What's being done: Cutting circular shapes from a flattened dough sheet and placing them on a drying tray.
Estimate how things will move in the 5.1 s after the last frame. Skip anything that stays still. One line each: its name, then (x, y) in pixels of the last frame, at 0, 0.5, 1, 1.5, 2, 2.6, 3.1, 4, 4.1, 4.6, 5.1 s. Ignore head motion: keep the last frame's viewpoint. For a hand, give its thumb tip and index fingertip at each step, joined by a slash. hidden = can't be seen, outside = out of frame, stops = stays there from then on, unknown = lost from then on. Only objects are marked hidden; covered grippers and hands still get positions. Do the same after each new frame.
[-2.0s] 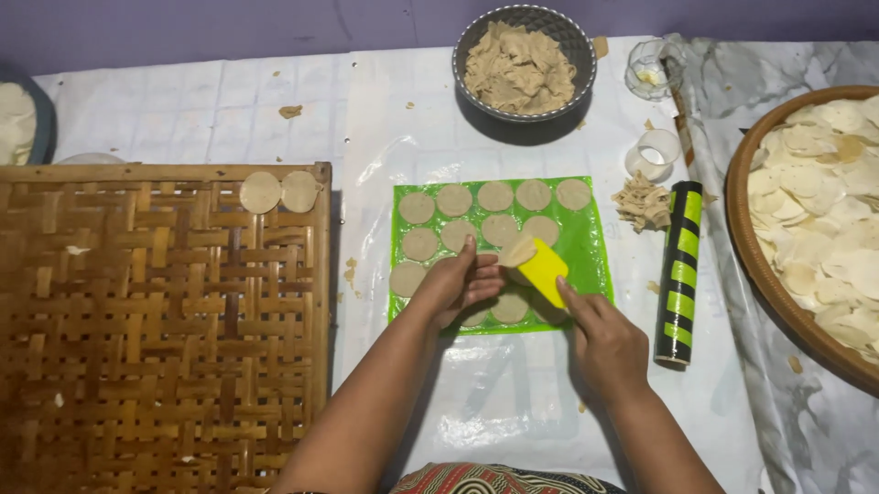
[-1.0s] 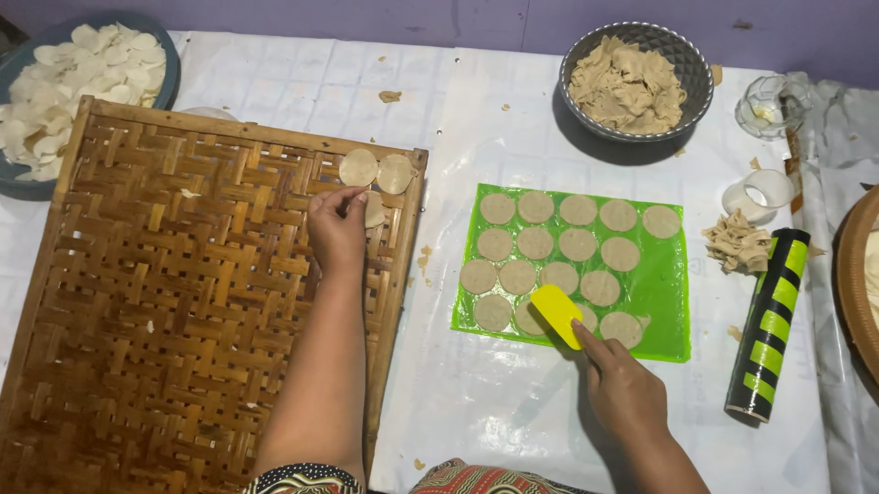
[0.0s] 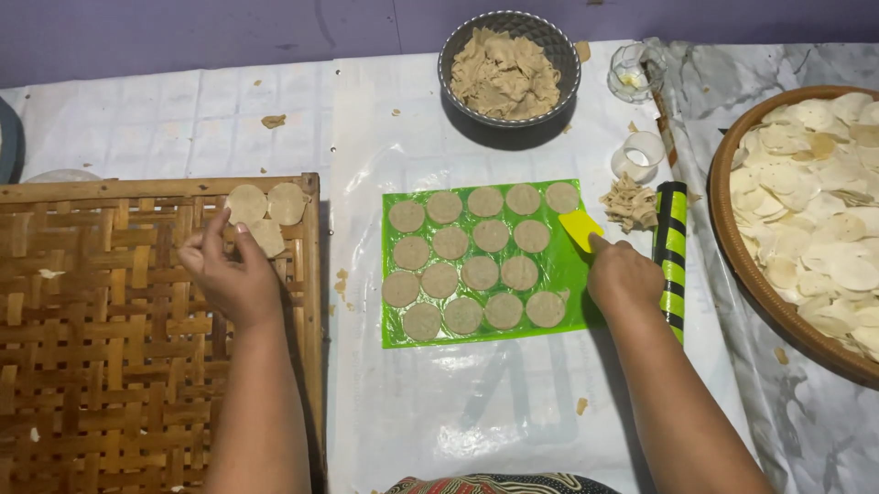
yellow spatula: (582, 229) (584, 208) (499, 257) (463, 290) (482, 297) (577, 269) (555, 261) (451, 297) (461, 296) (476, 299) (545, 247)
round dough disc: (562, 196) (564, 185) (460, 243) (339, 264) (223, 241) (215, 239) stops
round dough disc: (532, 236) (532, 236) (532, 236) (532, 236) (532, 236) (532, 236) (532, 236) (317, 248) (234, 242) (197, 211) (192, 203)
left hand: (240, 228)/(228, 212) (339, 238)/(341, 222) (421, 228)/(461, 244) (328, 267)/(333, 257) (211, 243)/(208, 236) (197, 237)/(161, 226) (330, 255)/(323, 237) (305, 249)/(302, 245) (235, 232)/(234, 228) (183, 204)/(185, 200) (168, 204)/(127, 191)
right hand: (610, 261)/(593, 239) (606, 249)/(596, 222) (537, 295)/(517, 266) (500, 329)/(483, 292) (520, 338)/(501, 304) (602, 312)/(588, 283) (593, 296)/(566, 274) (497, 339)/(471, 302) (505, 334)/(480, 300) (519, 343)/(494, 306) (572, 289)/(557, 261)

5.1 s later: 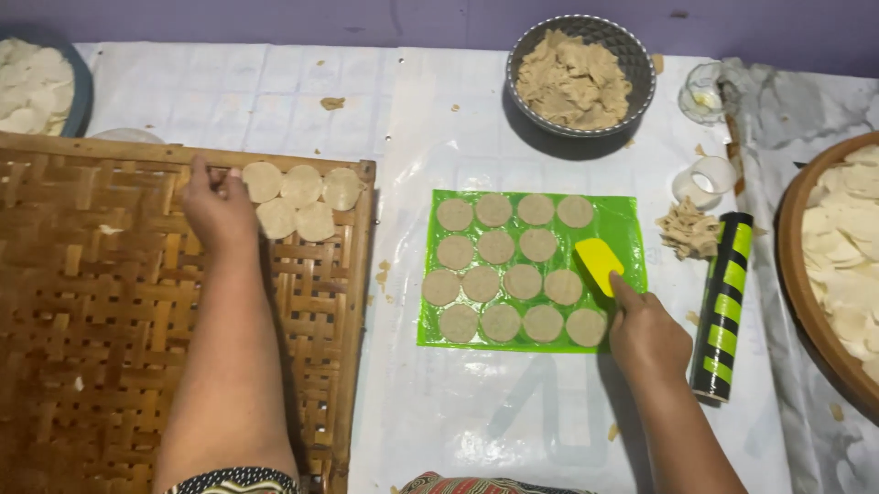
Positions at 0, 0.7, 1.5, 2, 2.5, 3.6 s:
yellow spatula: (602, 265) (603, 227) (509, 298) (517, 303) (626, 310) (540, 324)
round dough disc: (575, 211) (587, 204) (380, 276) (300, 246) (308, 241) (308, 241)
round dough disc: (563, 287) (563, 287) (563, 287) (563, 287) (563, 287) (504, 300)
left hand: (239, 177)/(204, 160) (435, 250)/(432, 229) (366, 274)/(369, 264) (283, 240)/(285, 235) (290, 239)/(268, 216) (494, 300)/(499, 296)
right hand: (625, 311)/(611, 281) (627, 273)/(614, 238) (549, 343)/(528, 305) (559, 349)/(536, 312) (660, 359)/(639, 328) (582, 374)/(559, 333)

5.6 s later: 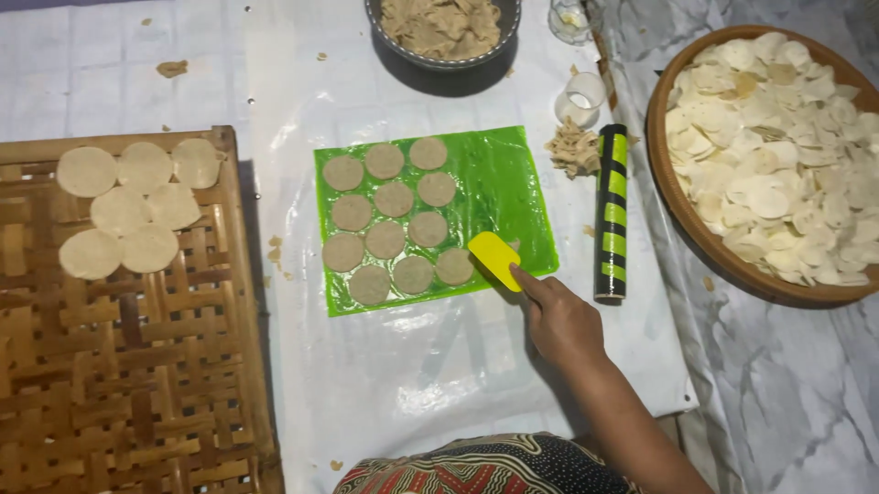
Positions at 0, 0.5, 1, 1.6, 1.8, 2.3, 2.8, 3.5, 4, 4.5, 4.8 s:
yellow spatula: (497, 259) (524, 242) (519, 275) (468, 298) (448, 304) (444, 291) (442, 289) (467, 223) (430, 227) (402, 282) (406, 282)
round dough disc: (480, 258) (480, 258) (480, 258) (429, 284) (410, 293) (144, 253) (64, 234) (11, 242) stops
round dough disc: (437, 188) (437, 188) (437, 188) (437, 188) (437, 188) (437, 188) (437, 188) (437, 188) (400, 214) (290, 280) (192, 266)
right hand: (535, 303)/(513, 272) (561, 289)/(543, 260) (560, 307)/(534, 289) (528, 335)/(489, 304) (503, 338)/(466, 308) (494, 329)/(467, 298) (494, 326)/(462, 294) (513, 254)/(481, 237) (478, 267)/(450, 242) (453, 317)/(423, 289) (458, 317)/(428, 288)

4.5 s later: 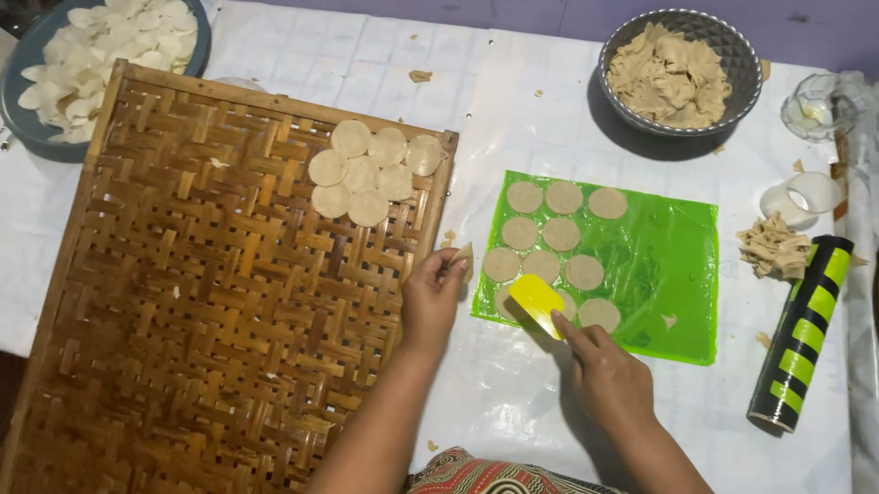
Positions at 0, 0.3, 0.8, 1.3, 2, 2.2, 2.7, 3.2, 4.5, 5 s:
yellow spatula: (540, 303) (543, 305) (596, 280) (614, 240) (549, 270) (530, 275) (552, 282) (606, 280) (571, 297) (555, 301)
round dough disc: (464, 261) (403, 222) (392, 217) stops
round dough disc: (607, 203) (607, 203) (607, 203) (607, 203) (521, 243) (487, 232) (417, 180) stops
round dough disc: (584, 272) (584, 272) (584, 272) (584, 272) (584, 272) (584, 272) (584, 272) (584, 272) (545, 273) (379, 235)
left hand: (461, 265)/(462, 256) (393, 226)/(393, 219) (381, 216)/(361, 195) (439, 237)/(429, 219) (498, 247)/(498, 245) (470, 236)/(473, 228) (398, 179)/(400, 178) (391, 190)/(391, 189) (510, 268)/(528, 288) (372, 235)/(370, 227)
right hand: (576, 354)/(557, 317) (580, 357)/(561, 318) (625, 336)/(610, 297) (648, 276)/(621, 252) (581, 317)/(563, 283) (561, 323)/(549, 286) (588, 332)/(570, 295) (639, 337)/(624, 296) (611, 353)/(589, 308) (593, 351)/(573, 313)

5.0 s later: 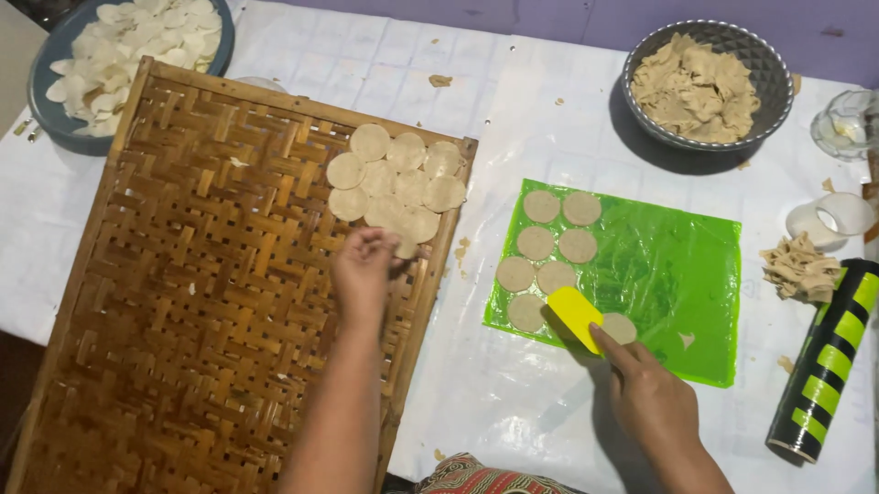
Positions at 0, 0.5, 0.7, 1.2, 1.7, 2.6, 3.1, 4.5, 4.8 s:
yellow spatula: (578, 317) (581, 317) (589, 318) (601, 290) (593, 261) (547, 304) (563, 295) (532, 254) (533, 260)
round dough disc: (401, 244) (313, 193) stops
round dough disc: (577, 244) (577, 244) (577, 244) (577, 244) (573, 240) (303, 164) stops
round dough disc: (581, 207) (581, 207) (581, 207) (581, 207) (581, 207) (581, 207) (581, 207) (494, 242) (500, 247)
left hand: (393, 244)/(392, 235) (294, 189)/(295, 189) (285, 189)/(285, 187) (278, 196)/(258, 184) (447, 260)/(456, 249) (300, 165)/(299, 157) (285, 151)/(285, 147) (473, 217)/(480, 221) (428, 193)/(432, 189)
right hand: (616, 372)/(596, 331) (618, 372)/(599, 332) (622, 372)/(606, 332) (638, 337)/(611, 308) (621, 311)/(600, 275) (585, 347)/(567, 315) (600, 344)/(584, 307) (569, 300)/(545, 267) (566, 312)/(546, 274)

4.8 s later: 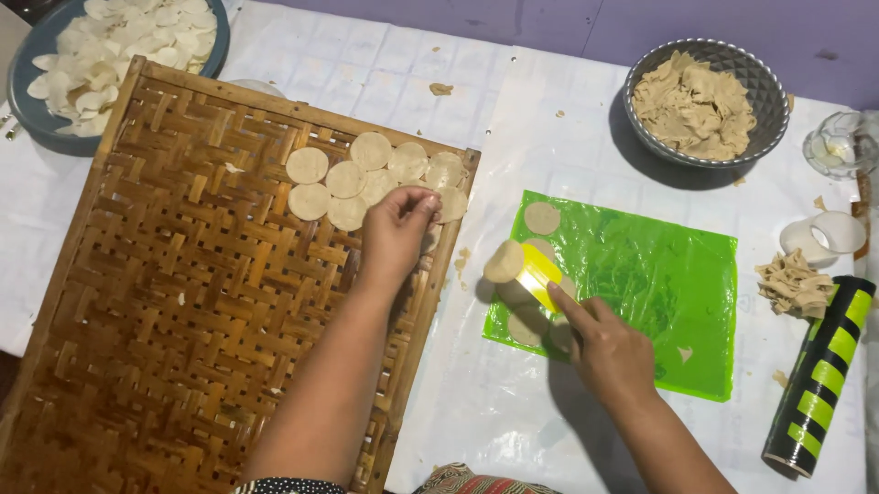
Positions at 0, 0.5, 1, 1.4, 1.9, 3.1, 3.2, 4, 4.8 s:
yellow spatula: (538, 276) (524, 276) (547, 287) (604, 286) (675, 400) (595, 382) (599, 378) (589, 371) (605, 276)
round dough disc: (504, 261) (474, 250) (344, 156) (332, 152) (362, 171) stops
round dough disc: (612, 353) (612, 353) (612, 353) (612, 353) (612, 353) (530, 346) (426, 303) (295, 202) (285, 207)
left hand: (436, 208)/(440, 204) (460, 245)/(462, 239) (324, 146)/(326, 138) (308, 142)/(306, 130) (489, 296)/(496, 270) (518, 343)/(517, 331) (422, 303)/(420, 294) (289, 202)/(283, 191) (298, 204)/(270, 192)
right hand: (571, 329)/(552, 290) (563, 329)/(545, 289) (588, 339)/(569, 299) (643, 351)/(624, 308) (719, 459)/(697, 417) (641, 443)/(617, 398) (645, 438)/(622, 395) (635, 428)/(612, 388) (642, 321)/(610, 294)

